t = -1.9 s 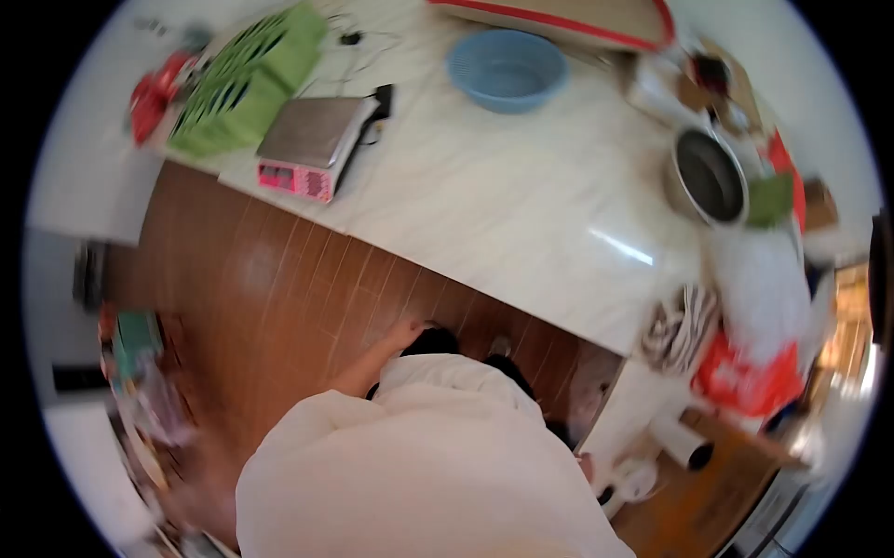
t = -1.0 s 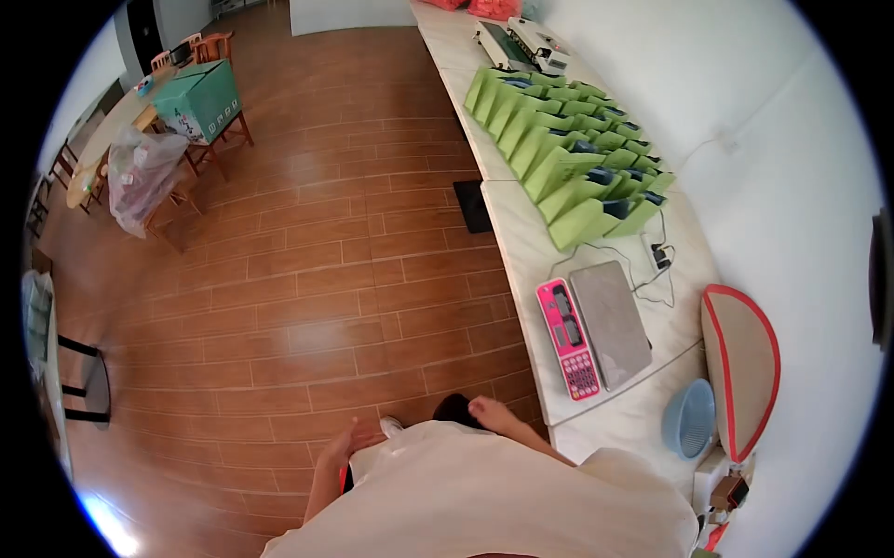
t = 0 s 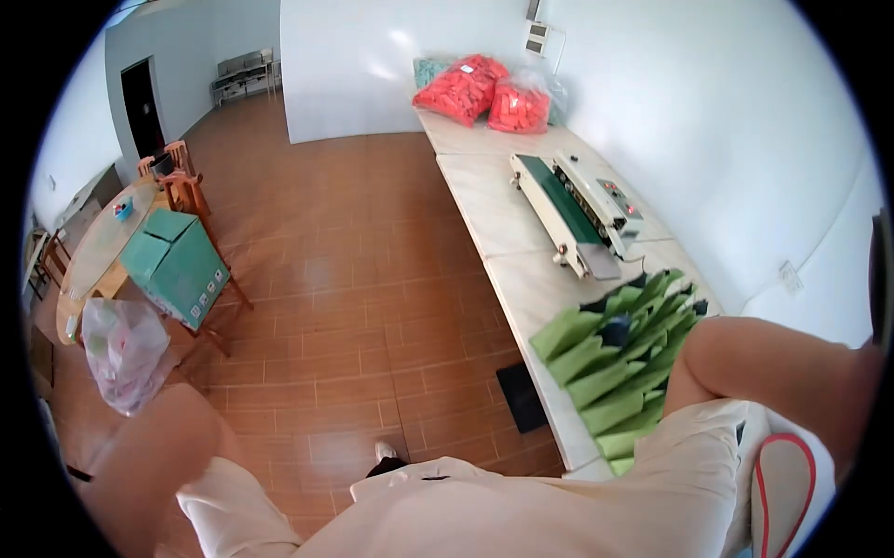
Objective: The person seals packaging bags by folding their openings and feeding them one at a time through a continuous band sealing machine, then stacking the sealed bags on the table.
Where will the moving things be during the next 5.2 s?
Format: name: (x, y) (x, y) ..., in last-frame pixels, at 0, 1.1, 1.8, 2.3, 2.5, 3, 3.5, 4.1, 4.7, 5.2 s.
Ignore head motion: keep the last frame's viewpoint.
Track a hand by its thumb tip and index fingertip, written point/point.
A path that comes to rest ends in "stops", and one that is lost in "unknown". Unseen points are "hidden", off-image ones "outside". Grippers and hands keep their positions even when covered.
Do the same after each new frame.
green stand-up pouch: (562, 335) (562, 335) (571, 321) (566, 319) (536, 305) (530, 297) (556, 271) (584, 274) (586, 268) (584, 265)

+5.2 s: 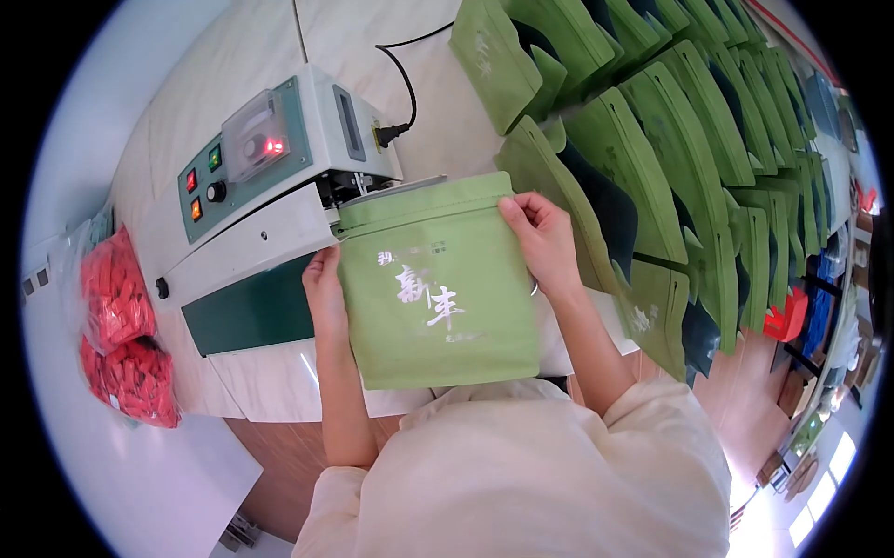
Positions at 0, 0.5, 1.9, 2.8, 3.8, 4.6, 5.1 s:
green stand-up pouch: (437, 283) (408, 288) (363, 301) (339, 307) (257, 339) stops
green stand-up pouch: (659, 315) (659, 315) (659, 315) (659, 315) (659, 315) (589, 347) (467, 368)
left hand: (333, 242)/(345, 241) (307, 254)/(317, 249) (267, 347)/(266, 332) (277, 346)/(278, 332) (271, 369)/(271, 354) (442, 422)/(418, 393) (453, 439)/(457, 419)
right hand: (503, 201)/(500, 212) (464, 208)/(464, 216) (402, 220)/(408, 229) (369, 231)/(377, 240) (444, 250)/(452, 229) (613, 441)/(625, 452) (509, 431)/(503, 428)

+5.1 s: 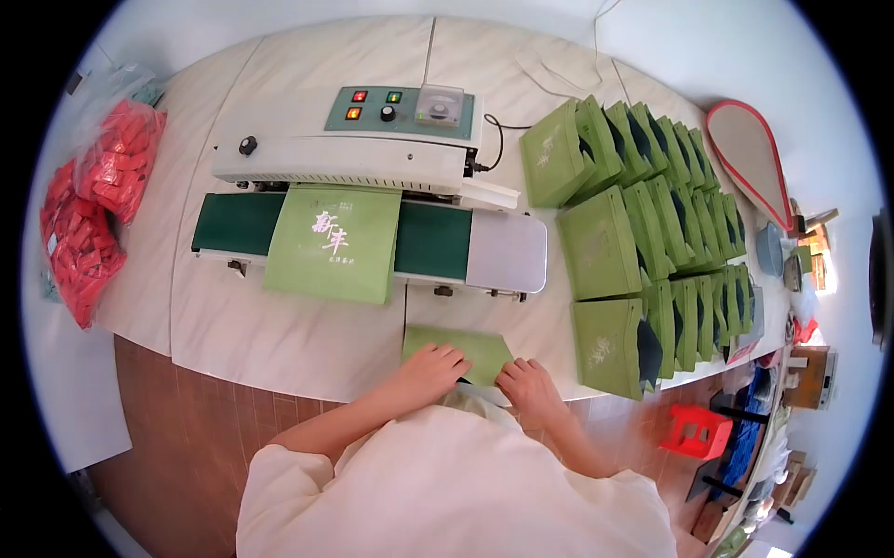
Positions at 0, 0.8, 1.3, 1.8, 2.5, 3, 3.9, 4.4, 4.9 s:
green stand-up pouch: (457, 357) (453, 382) (458, 366) (465, 362) (505, 273) (488, 270) (452, 268) (452, 254) (440, 252)
left hand: (454, 388)/(465, 366) (407, 422)/(415, 397) (427, 396)/(440, 382) (424, 372)/(435, 359) (473, 203)/(470, 212) (445, 201)/(446, 211) (403, 198)/(403, 203) (397, 235)/(395, 226) (451, 260)/(457, 258)
right hand: (504, 394)/(503, 384) (489, 410)/(485, 403) (497, 397)/(492, 385) (522, 380)/(517, 372) (565, 226)/(560, 234) (556, 222)/(547, 230) (522, 215)/(518, 227) (514, 211)/(511, 222) (502, 206)/(498, 219)

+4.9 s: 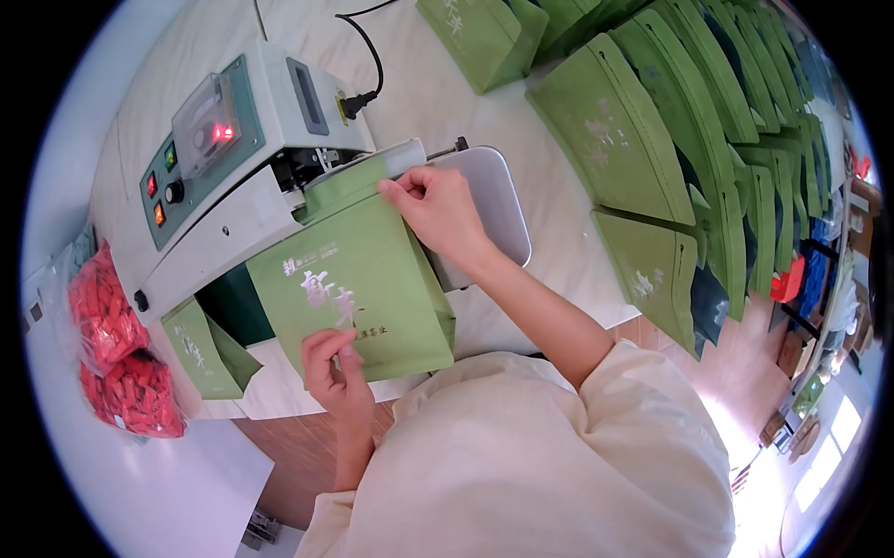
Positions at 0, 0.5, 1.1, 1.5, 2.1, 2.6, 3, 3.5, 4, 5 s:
green stand-up pouch: (352, 279) (335, 286) (320, 297) (311, 303) (209, 347) stops
green stand-up pouch: (476, 35) (476, 35) (476, 35) (476, 35) (476, 35) (402, 23) (468, 425) (482, 375) (474, 302) (432, 258)
left hand: (343, 343)/(349, 334) (355, 346)/(360, 335) (348, 347)/(353, 337) (345, 350)/(350, 339) (327, 374)/(329, 367) (336, 425)/(312, 416) (410, 459)/(353, 426) (443, 427)/(447, 418) (391, 308)/(384, 300) (313, 219)/(330, 213)
right hand: (383, 186)/(397, 198) (361, 195)/(374, 209) (335, 208)/(350, 220) (320, 214)/(333, 225) outside (590, 33)/(628, 40) (564, 473)/(553, 476) (531, 405)/(526, 405) (553, 279)/(565, 259) (502, 162)/(494, 174)

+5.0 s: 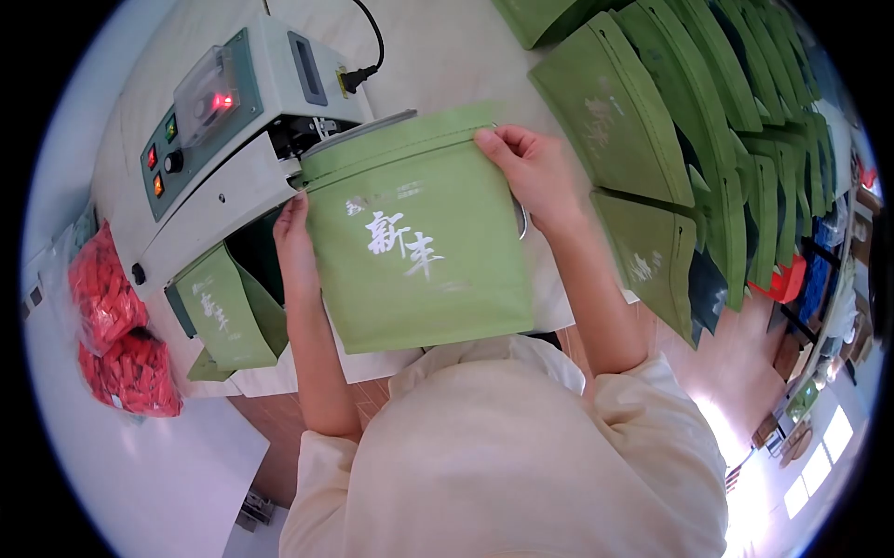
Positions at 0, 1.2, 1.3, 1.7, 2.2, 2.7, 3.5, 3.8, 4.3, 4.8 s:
green stand-up pouch: (416, 234) (360, 249) (353, 249) (344, 252) (329, 259) (314, 266) (272, 292) stops
green stand-up pouch: (609, 114) (609, 114) (609, 114) (609, 114) (609, 114) (609, 114) (609, 114) (609, 114) (642, 213) (448, 381)
left hand: (296, 193)/(314, 187) (262, 263)/(259, 250) (257, 295)/(250, 278) (280, 324)/(280, 308) (287, 335)/(290, 319) (288, 334)/(291, 319) (284, 345)/(286, 331) (297, 362)/(297, 350) (359, 419)/(323, 416) (406, 409)/(405, 405)
right hand: (481, 135)/(475, 148) (400, 153)/(411, 160) (392, 154)/(405, 162) (375, 160)/(389, 169) (354, 169)/(364, 178) (333, 180)/(345, 187) (354, 175)/(369, 178) (666, 139)/(695, 126) (741, 385)/(751, 384) (513, 421)/(501, 420)

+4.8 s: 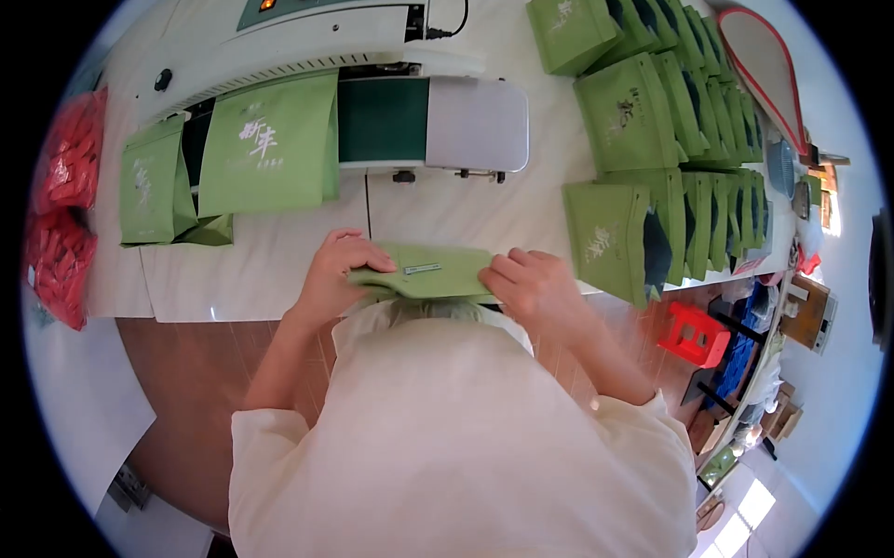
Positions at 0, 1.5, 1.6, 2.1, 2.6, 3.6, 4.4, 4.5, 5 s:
green stand-up pouch: (426, 272) (474, 143) (470, 142) (448, 143) (422, 145) (405, 129) (387, 126) (383, 128) (370, 129)
left hand: (378, 285)/(386, 269) (423, 66)/(422, 78) (413, 66)/(414, 80) (380, 72)/(383, 77) (353, 74)/(354, 77) (243, 219)/(246, 207) (308, 255)/(312, 253) (311, 256)/(314, 255) (315, 262)/(317, 259)
right hand: (503, 292)/(496, 281) (543, 88)/(542, 101) (546, 86)/(540, 98) (528, 83)/(518, 92) (502, 78)/(498, 90) (471, 74)/(468, 88) (450, 68)/(446, 81) (445, 68)/(441, 81) (431, 68)/(428, 81)

